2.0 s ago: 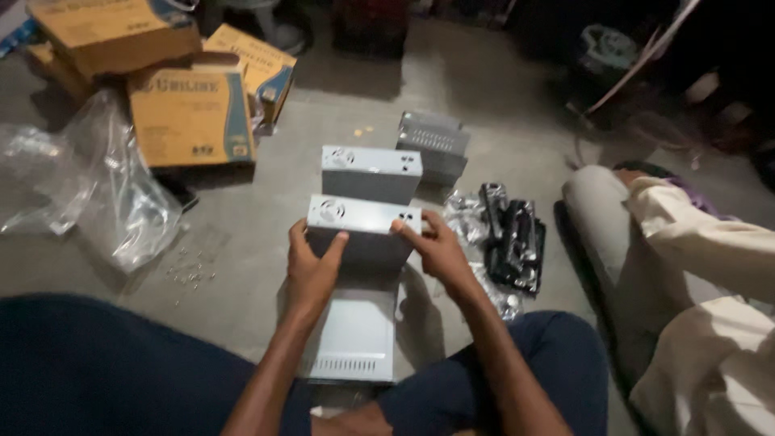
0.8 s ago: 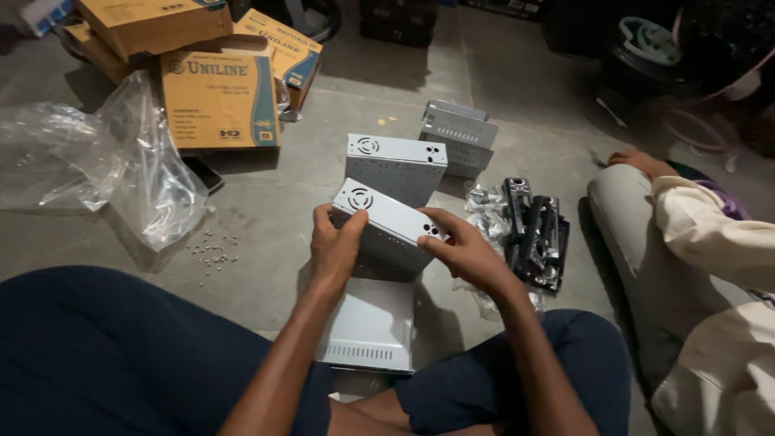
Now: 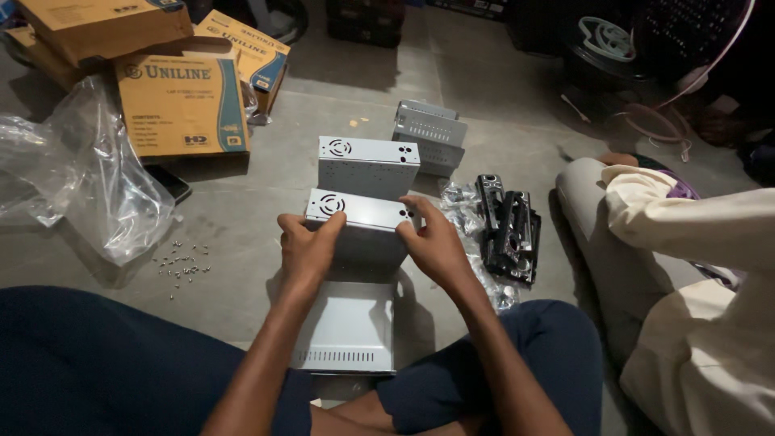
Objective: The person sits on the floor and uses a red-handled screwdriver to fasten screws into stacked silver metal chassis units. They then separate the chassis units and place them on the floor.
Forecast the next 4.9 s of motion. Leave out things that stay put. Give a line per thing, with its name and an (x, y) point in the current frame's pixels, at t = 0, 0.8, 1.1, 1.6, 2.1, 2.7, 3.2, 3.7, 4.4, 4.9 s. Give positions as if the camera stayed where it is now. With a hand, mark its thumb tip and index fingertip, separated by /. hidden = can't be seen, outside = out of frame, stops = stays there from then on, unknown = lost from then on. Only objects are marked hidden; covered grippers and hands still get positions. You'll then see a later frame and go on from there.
silver metal cover with fan vent: (361, 212) (369, 220) (370, 221) (372, 226) (379, 217) (364, 235) (354, 238) (358, 231) (365, 294) (342, 304)
perforated U-shaped metal chassis base: (358, 251) (366, 255) (368, 256) (367, 258) (371, 265) (366, 289) (353, 295) (362, 296) (217, 260) (218, 256)
left hand: (340, 216)/(305, 221) (341, 221)/(320, 213) (362, 234)/(333, 212) (357, 238)/(319, 219) (353, 248)/(318, 231) (315, 264)/(309, 269) (318, 267)/(317, 249) (315, 263)/(311, 238) (148, 245)/(123, 225) (151, 241)/(130, 228)
right hand: (402, 223)/(404, 197) (388, 247)/(408, 220) (393, 246)/(404, 217) (407, 222)/(412, 242) (420, 207)/(427, 245) (407, 221)/(414, 231) (364, 292)/(392, 250) (374, 261)/(404, 245) (405, 293)/(418, 251) (395, 331)/(381, 307)

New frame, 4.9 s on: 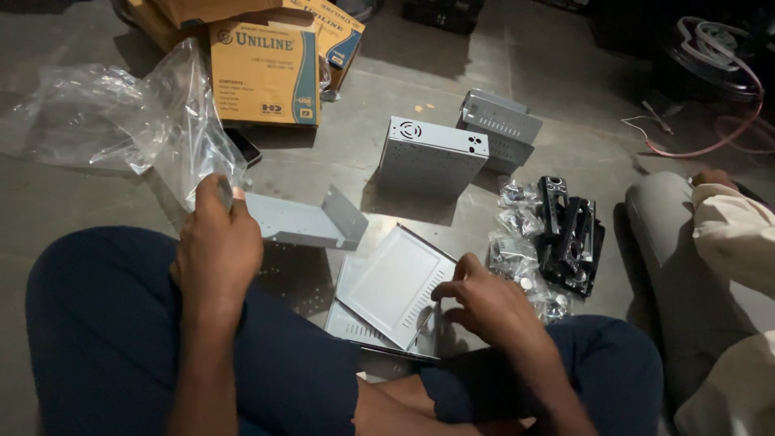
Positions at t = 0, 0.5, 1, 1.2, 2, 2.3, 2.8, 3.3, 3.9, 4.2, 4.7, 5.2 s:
silver metal cover with fan vent: (397, 285) (405, 281) (386, 294) (393, 305) stops
perforated U-shaped metal chassis base: (297, 219) (295, 212) (304, 213) (325, 207) (481, 86) (504, 84) (494, 88) (510, 84) stops
silver metal cover with fan vent: (438, 137) (438, 137) (438, 137) (438, 137) (438, 137) (438, 137) (438, 137) (420, 144) (375, 204) (371, 221) (391, 222) (354, 214)
perforated U-shaped metal chassis base: (427, 171) (427, 171) (427, 171) (427, 171) (427, 171) (427, 171) (427, 171) (410, 175) (432, 218) (413, 234) (428, 226) (522, 207)
red-handled screwdriver: hidden hidden (402, 329) (444, 282) hidden hidden hidden hidden (485, 270) hidden hidden hidden
left hand: (238, 197)/(218, 181) (236, 190)/(208, 179) (242, 186)/(221, 177) (260, 179)/(253, 172) (291, 180)/(310, 179) (298, 194)/(314, 197) (327, 208)/(326, 211) (348, 216)/(347, 218) (362, 218)/(385, 226) (378, 240)/(379, 244) (398, 233)/(387, 246) (336, 202)/(334, 215)
right hand: (444, 319)/(433, 294) (408, 308)/(407, 302) (369, 331)/(375, 326) (405, 279)/(417, 258) (501, 148)/(494, 148) (525, 77)/(520, 71) (499, 81)/(497, 65) (425, 176)/(440, 144) (476, 212)/(450, 247) (431, 239)/(447, 220) (426, 262)/(439, 215) (556, 216)/(540, 233)

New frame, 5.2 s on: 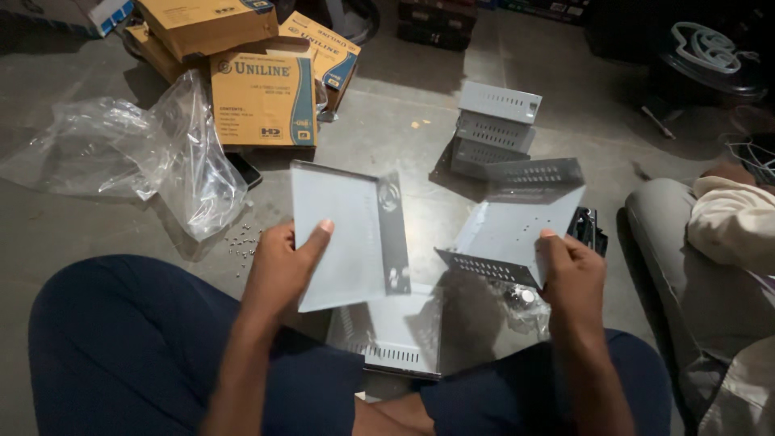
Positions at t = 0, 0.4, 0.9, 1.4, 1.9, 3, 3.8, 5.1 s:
perforated U-shaped metal chassis base: (499, 104) (499, 104) (499, 104) (499, 104) (499, 104) (499, 104) (499, 104) (491, 72)
silver metal cover with fan vent: (349, 236) (370, 269) (393, 316) (387, 320) (398, 322) stops
perforated U-shaped metal chassis base: (515, 224) (516, 223) (529, 224) (527, 224) (509, 217) (514, 39) (503, 71) (503, 45)
stack of U-shaped metal chassis bases: (492, 142) (492, 142) (492, 142) (492, 142) (492, 142) (492, 142) (492, 142) (486, 109)
left hand: (328, 226)/(328, 239) (363, 243)/(366, 216) (406, 303)/(403, 275) (427, 365)/(429, 291) (415, 236)/(434, 247) (355, 212)/(380, 212) (394, 222)/(395, 221) (389, 246)/(381, 248)
right hand: (548, 232)/(533, 249) (551, 232)/(538, 243) (566, 230)/(552, 243) (561, 230)/(547, 248) (549, 234)/(533, 241) (535, 44)/(544, 21) (517, 76)/(527, 61) (476, 157)/(479, 154)

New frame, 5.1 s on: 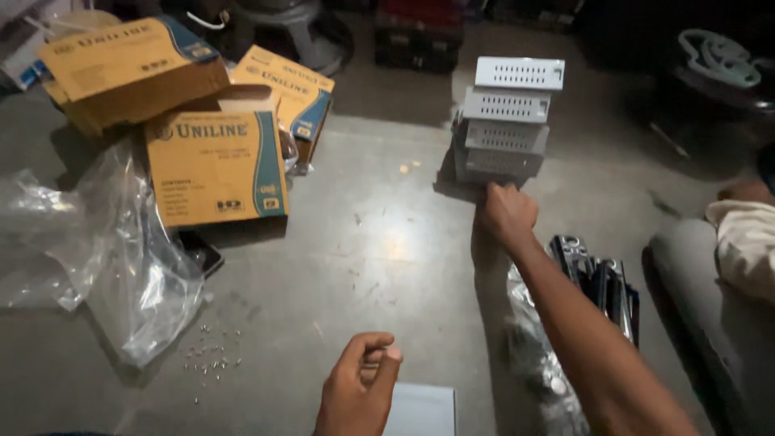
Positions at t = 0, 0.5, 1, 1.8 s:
perforated U-shaped metal chassis base: (505, 107) (591, 115) stops
silver metal cover with fan vent: (418, 412) (418, 412) (380, 342) (374, 176)
perforated U-shaped metal chassis base: (518, 75) (612, 78) stops
stack of flat silver slotted covers: hidden hidden (392, 394) (376, 208)
stack of U-shaped metal chassis bases: (501, 150) (575, 169) stops
left hand: (395, 348)/(385, 342) outside/(392, 416) (394, 402)/(414, 372) (388, 283)/(395, 240)
right hand: (490, 201)/(492, 197) (503, 338)/(508, 340) (510, 330)/(510, 335) (516, 321)/(517, 327)

